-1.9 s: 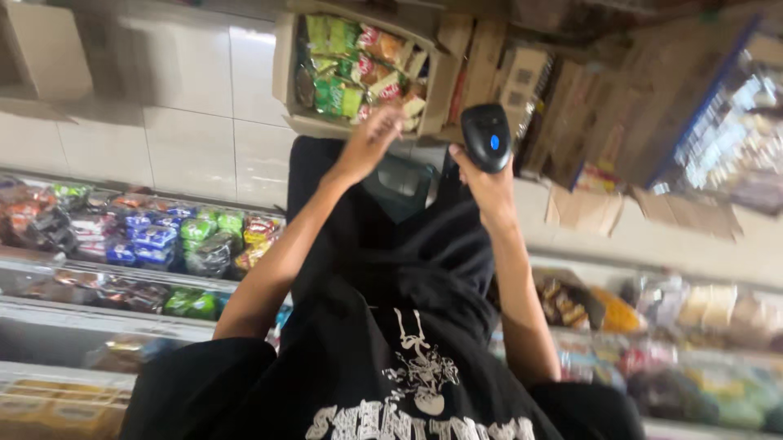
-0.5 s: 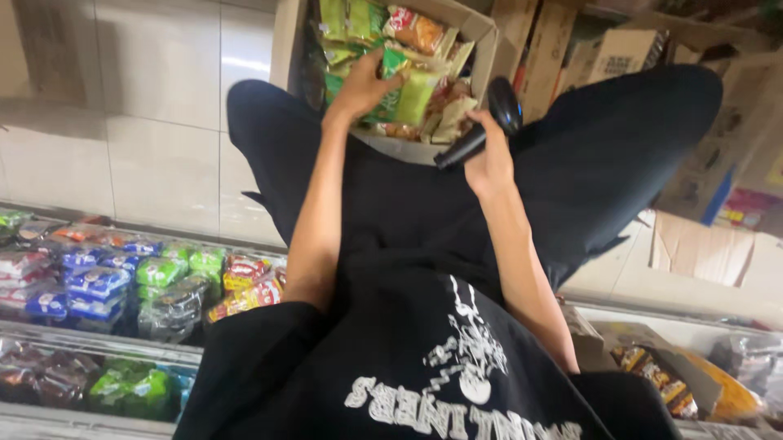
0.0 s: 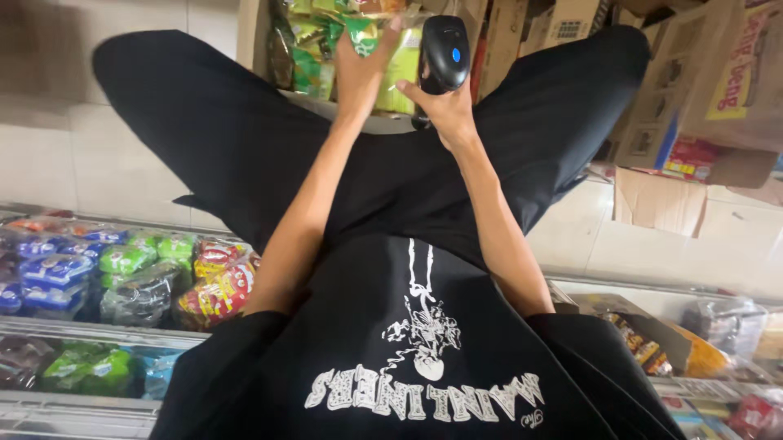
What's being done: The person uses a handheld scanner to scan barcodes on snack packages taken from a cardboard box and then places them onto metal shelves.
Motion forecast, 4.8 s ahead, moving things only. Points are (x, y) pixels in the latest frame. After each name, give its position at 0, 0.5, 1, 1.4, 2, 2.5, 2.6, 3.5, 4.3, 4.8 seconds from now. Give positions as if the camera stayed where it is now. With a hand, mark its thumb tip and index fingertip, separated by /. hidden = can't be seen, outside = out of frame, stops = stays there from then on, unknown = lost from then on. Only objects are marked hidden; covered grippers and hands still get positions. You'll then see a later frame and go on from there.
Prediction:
black handheld barcode scanner: (444, 55) (458, 79) (456, 79) (451, 88) (488, 54) outside outside hidden hidden hidden
green Aoka snack packet: (382, 55) (400, 39) outside (400, 3) (392, 25) outside outside hidden hidden hidden
left hand: (398, 28)/(380, 17) (361, 22)/(370, 17) outside outside (394, 66)/(381, 28) outside outside unknown
right hand: (398, 85)/(424, 71) (429, 79)/(469, 67) (421, 81)/(437, 74) (430, 100)/(447, 94) (448, 51)/(463, 43) outside outside unknown

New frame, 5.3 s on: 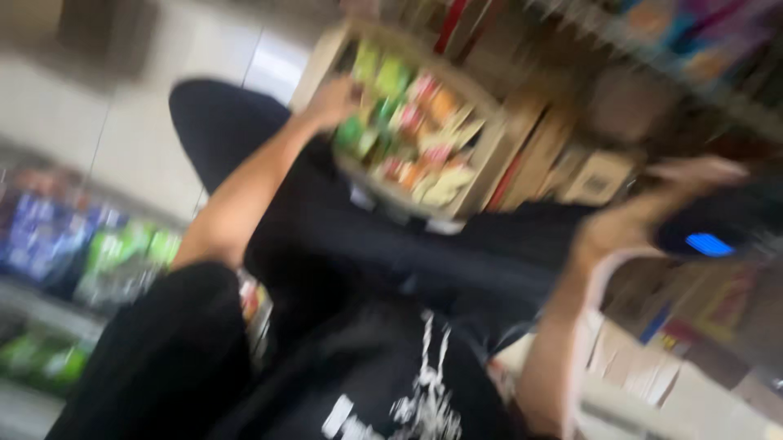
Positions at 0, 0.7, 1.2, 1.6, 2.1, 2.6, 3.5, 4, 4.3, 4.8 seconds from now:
black handheld barcode scanner: (722, 226) (404, 174) (409, 171) (410, 168) (411, 167) (412, 166) (441, 162) (491, 141) stops
green Aoka snack packet: hidden (375, 130) (373, 129) (372, 123) (378, 123) (382, 125) (383, 132) (425, 128) (429, 113) (440, 114)
left hand: (374, 111)/(367, 101) (366, 131)/(358, 100) (366, 125)/(355, 112) (363, 126)/(346, 94) (365, 122)/(366, 104) (372, 117)/(375, 115) (389, 114)/(392, 107) (424, 139)/(426, 119) (428, 116)/(428, 98) (442, 119)/(441, 98)
right hand: (642, 129)/(693, 127) (409, 182)/(413, 158) (413, 179)/(412, 160) (413, 178)/(415, 161) (416, 177)/(419, 157) (416, 176)/(417, 158) (415, 165)/(428, 156) (447, 137)/(464, 142) stops

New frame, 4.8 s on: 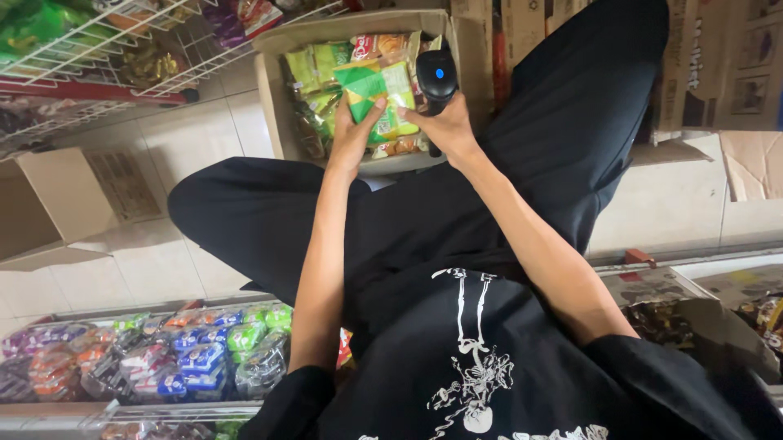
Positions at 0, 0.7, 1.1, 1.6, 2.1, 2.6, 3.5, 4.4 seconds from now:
black handheld barcode scanner: (437, 77) (395, 141) (428, 94) (505, 59) (526, 72) (487, 74) (478, 76) (452, 79)
green Aoka snack packet: (378, 98) (344, 102) (371, 113) (423, 96) (449, 70) (428, 71) (427, 72) (415, 72)
left hand: (381, 101)/(371, 85) (351, 111)/(331, 92) (381, 129)/(365, 111) (439, 112)/(403, 49) (453, 105)/(427, 35) (430, 114)/(423, 83) (429, 112)/(428, 82) (412, 111)/(407, 90)
right hand: (400, 113)/(413, 101) (415, 148)/(407, 133) (399, 125)/(409, 111) (452, 77)/(475, 82) (477, 81)/(486, 86) (449, 86)/(457, 86) (445, 86)/(458, 93) (426, 91)/(438, 96)

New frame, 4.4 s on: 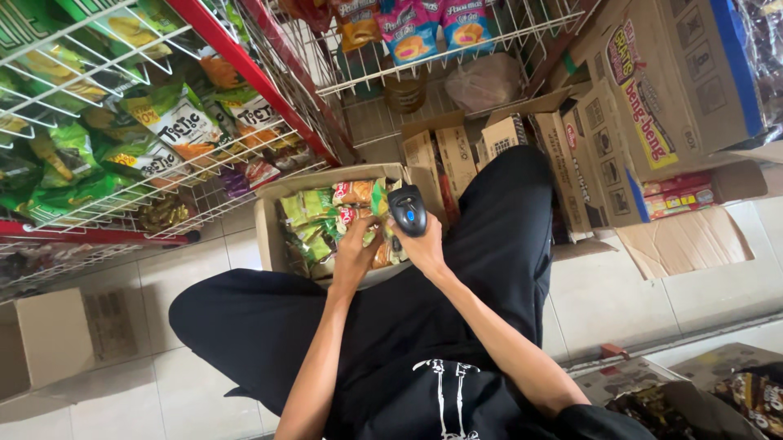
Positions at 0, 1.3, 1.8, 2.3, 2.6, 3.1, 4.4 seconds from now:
black handheld barcode scanner: (407, 210) outside outside outside outside hidden (407, 214)
green Aoka snack packet: (380, 208) outside outside outside outside hidden hidden
left hand: (381, 234)/(376, 220) (496, 63)/outside outside outside outside (319, 214)/(310, 203) (325, 214)/(318, 216)
right hand: (389, 220)/(399, 222) (534, 1)/outside outside outside outside outside (390, 229)/(396, 225)

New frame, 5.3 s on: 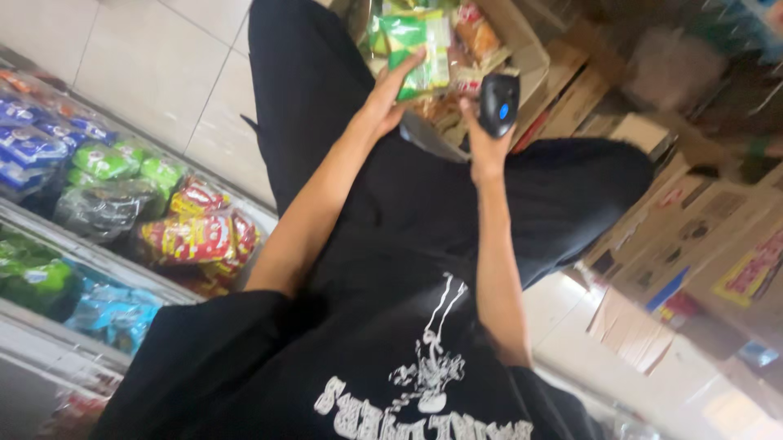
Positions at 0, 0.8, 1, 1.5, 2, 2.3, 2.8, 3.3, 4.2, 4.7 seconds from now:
black handheld barcode scanner: (497, 104) (432, 116) (431, 115) (457, 91) (600, 112) outside outside outside outside (661, 22)
green Aoka snack packet: (417, 51) (410, 52) (405, 48) (409, 53) (568, 54) outside hidden hidden outside hidden
left hand: (416, 56)/(424, 53) (408, 54)/(397, 28) (408, 45)/(400, 22) (410, 49)/(408, 39) (536, 94)/outside outside unknown
right hand: (462, 104)/(476, 92) (437, 131)/(441, 124) (436, 127)/(439, 122) (435, 100)/(465, 93) (550, 100)/(573, 99) outside outside outside outside (612, 31)/(649, 21)

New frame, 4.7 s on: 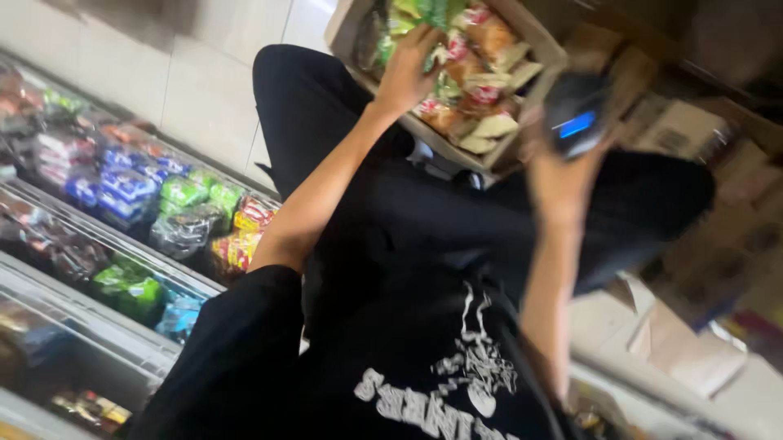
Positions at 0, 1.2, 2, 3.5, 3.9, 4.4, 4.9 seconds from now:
black handheld barcode scanner: (575, 114) (485, 151) (499, 144) (445, 157) (525, 191) outside outside
green Aoka snack packet: (428, 15) (429, 29) (464, 125) (420, 106) (453, 176) outside hidden
left hand: (436, 72)/(438, 41) (427, 48)/(423, 45) (414, 121)/(402, 91) (419, 114)/(410, 95) (449, 183)/(461, 138) outside unknown
right hand: (534, 123)/(569, 111) (459, 154)/(471, 149) (463, 136)/(485, 129) (461, 176)/(461, 161) (475, 190)/(512, 176) outside outside

